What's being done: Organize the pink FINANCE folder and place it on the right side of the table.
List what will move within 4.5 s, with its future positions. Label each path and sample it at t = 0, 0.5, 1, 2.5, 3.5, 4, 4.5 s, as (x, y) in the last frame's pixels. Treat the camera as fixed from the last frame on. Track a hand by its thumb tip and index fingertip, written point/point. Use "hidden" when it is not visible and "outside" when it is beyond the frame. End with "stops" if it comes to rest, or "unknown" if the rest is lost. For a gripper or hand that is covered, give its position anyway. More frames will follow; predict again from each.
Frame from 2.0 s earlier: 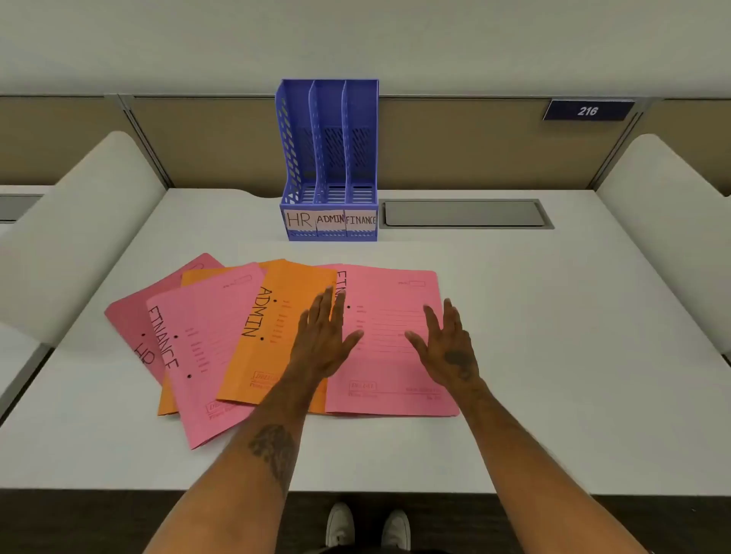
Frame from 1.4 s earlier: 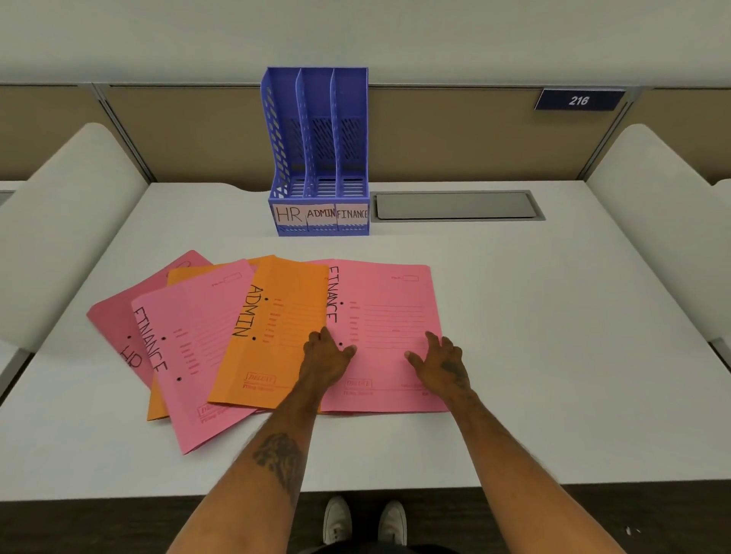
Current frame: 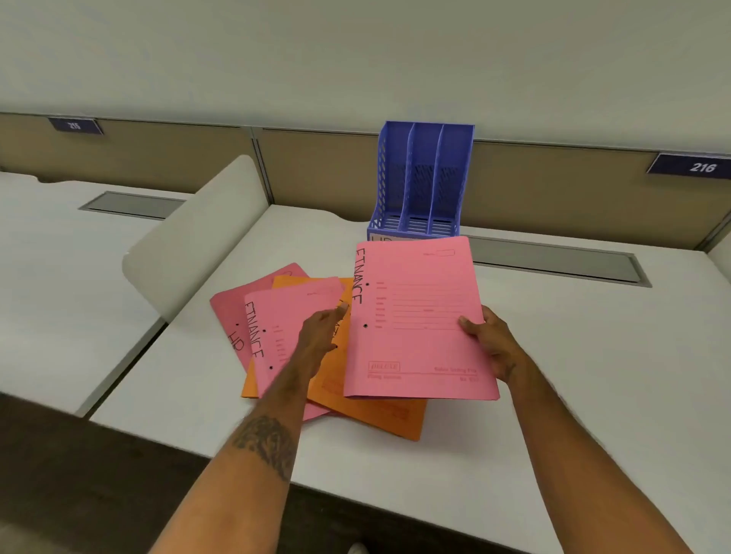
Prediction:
pink FINANCE folder: (418, 316) (410, 318) (407, 318) (387, 303) (595, 365) (655, 409) (659, 417)
pink FINANCE folder: (291, 337) (291, 350) (291, 334) (389, 310) (615, 373) (681, 414) hidden
left hand: (347, 305)/(340, 315) (283, 347)/(243, 356) (271, 324)/(245, 316) (340, 277)/(343, 267) (545, 345)/(541, 333) (609, 392)/(598, 371) (623, 396)/(610, 379)
right hand: (457, 320)/(459, 309) (447, 318)/(452, 309) (442, 319)/(447, 309) (463, 287)/(427, 307) (680, 363)/(658, 368) outside/(723, 406) outside

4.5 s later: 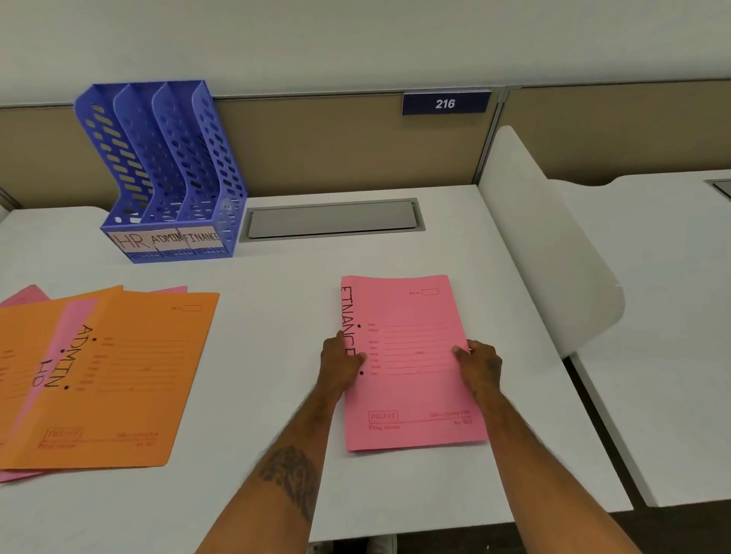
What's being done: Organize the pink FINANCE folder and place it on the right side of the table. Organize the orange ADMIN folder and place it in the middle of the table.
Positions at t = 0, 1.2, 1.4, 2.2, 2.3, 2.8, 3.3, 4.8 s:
orange ADMIN folder: (123, 377) (123, 377) (123, 377) (123, 377) (123, 377) (123, 377) (119, 370) (84, 331)
left hand: (362, 355)/(357, 340) (136, 378)/(107, 334) (71, 392)/(45, 347) (86, 381)/(63, 352) (90, 382)/(68, 353) (88, 370)/(63, 351) (50, 345)/(62, 340) outside
right hand: (458, 346)/(461, 346) (229, 348)/(270, 303) (163, 363)/(216, 316) (135, 381)/(173, 341) (133, 385)/(172, 347) (131, 371)/(181, 352) (119, 357)/(172, 342) (90, 317)/(123, 304)

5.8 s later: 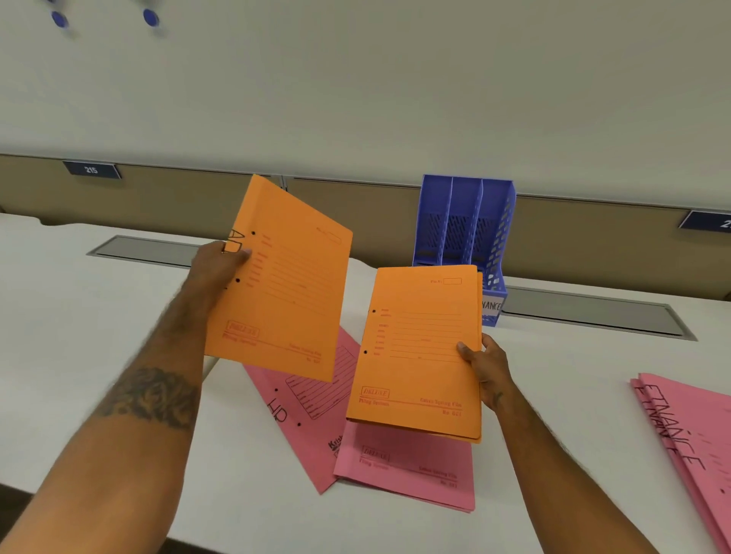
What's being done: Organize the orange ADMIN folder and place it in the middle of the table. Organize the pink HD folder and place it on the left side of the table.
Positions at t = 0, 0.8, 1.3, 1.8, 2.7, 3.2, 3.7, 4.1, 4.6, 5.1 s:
orange ADMIN folder: (420, 348) (441, 378) (531, 405) (577, 444) hidden hidden hidden hidden hidden hidden
orange ADMIN folder: (283, 280) (432, 376) (535, 400) (585, 439) (580, 445) (580, 437) stops
light pink HR folder: (408, 451) (408, 451) (408, 451) (408, 451) (408, 451) (408, 451) (408, 451) (408, 451) (408, 451) (408, 385)
left hand: (248, 248)/(247, 255) (395, 360)/(395, 350) (513, 384)/(496, 366) (552, 410)/(517, 395) (538, 420)/(512, 414) (528, 410)/(497, 380) (460, 403)/(430, 362) (394, 402)/(368, 363) (374, 410)/(355, 382) (372, 388)/(364, 381)
right hand: (459, 342)/(468, 334) (504, 365)/(494, 360) (592, 392)/(582, 388) (638, 432)/(634, 432) (629, 442)/(650, 439) (626, 434)/(646, 417) (528, 404)/(544, 365) (447, 399)/(472, 365) (427, 410)/(460, 402) (437, 385)/(463, 383)

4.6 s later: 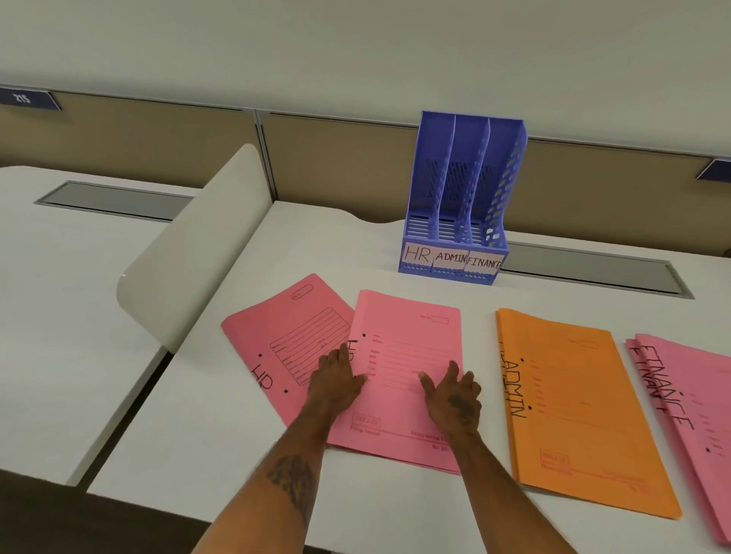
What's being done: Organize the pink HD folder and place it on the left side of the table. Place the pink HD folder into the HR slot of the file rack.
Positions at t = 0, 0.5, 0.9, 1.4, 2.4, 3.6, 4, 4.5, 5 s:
light pink HR folder: (400, 376) (396, 370) (340, 345) (317, 355) (398, 369) (413, 382) (413, 382) (441, 349) (478, 244)
dark pink HR folder: (294, 345) (294, 345) (294, 345) (331, 355) (399, 373) (415, 382) (418, 367) stops
left hand: (365, 376)/(345, 346) (363, 355)/(355, 347) (303, 354)/(289, 347) (296, 375)/(259, 374) (350, 350)/(355, 341) (373, 371)/(355, 365) (377, 381)/(362, 365) (410, 341)/(405, 326) (452, 272)/(442, 262)
right hand: (421, 375)/(454, 366) (431, 350)/(458, 346) (380, 331)/(387, 326) (360, 339)/(375, 325) (451, 377)/(455, 376) (456, 400)/(479, 390) (452, 406)/(473, 397) (460, 347)/(477, 347) (453, 174)/(489, 199)

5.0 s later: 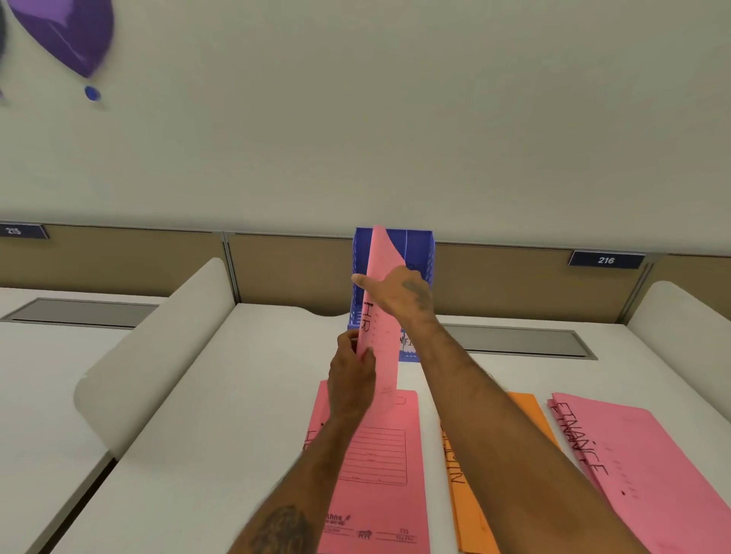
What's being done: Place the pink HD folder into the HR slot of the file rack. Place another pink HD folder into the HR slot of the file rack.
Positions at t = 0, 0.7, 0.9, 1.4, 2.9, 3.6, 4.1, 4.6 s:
light pink HR folder: (382, 320) (366, 255) (368, 244) (362, 246) (354, 271) (367, 277) stops
left hand: (369, 344)/(361, 337) (360, 306)/(350, 297) (363, 295)/(350, 283) (368, 342)/(357, 312) (351, 352)/(339, 317) (348, 371)/(334, 333) (353, 423)/(335, 380) (345, 471)/(324, 426)
right hand: (356, 272)/(387, 288) (363, 229)/(372, 233) (360, 219)/(368, 223) (356, 218)/(362, 225) (337, 276)/(362, 278) (365, 330)/(393, 310) (381, 421)/(406, 396) (383, 470)/(406, 440)

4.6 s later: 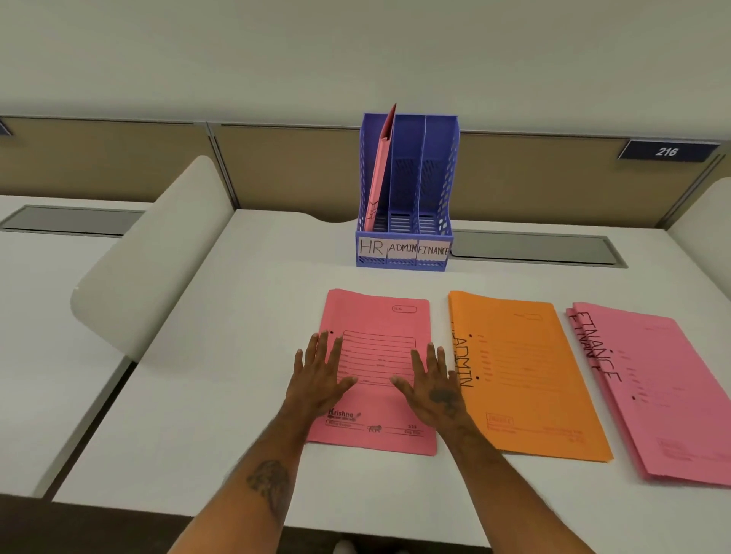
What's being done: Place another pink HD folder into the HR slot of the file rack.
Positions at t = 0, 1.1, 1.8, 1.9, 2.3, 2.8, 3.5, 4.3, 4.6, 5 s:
light pink HR folder: (378, 177) (378, 177) (378, 177) (378, 177) (378, 177) (381, 165) (360, 169) (358, 164) stops
dark pink HR folder: (375, 368) (378, 369) (395, 295) (397, 286) (409, 259) (417, 213) (386, 141) (375, 144) (374, 159) (374, 171)
left hand: (356, 376)/(334, 335) (347, 371)/(325, 347) (366, 302)/(364, 287) (375, 298)/(369, 281) (412, 282)/(395, 251) (397, 177)/(383, 129) (365, 182)/(354, 132) (357, 182)/(355, 140) (355, 180)/(354, 138) (352, 177)/(354, 133)
right hand: (394, 376)/(417, 348) (388, 367)/(420, 362) (339, 226)/(379, 232) (355, 218)/(387, 224) (401, 204)/(411, 204) (409, 144)/(432, 135) (379, 72)/(402, 59) (365, 124)/(386, 118) (366, 152)/(385, 151) (365, 175)/(384, 165)

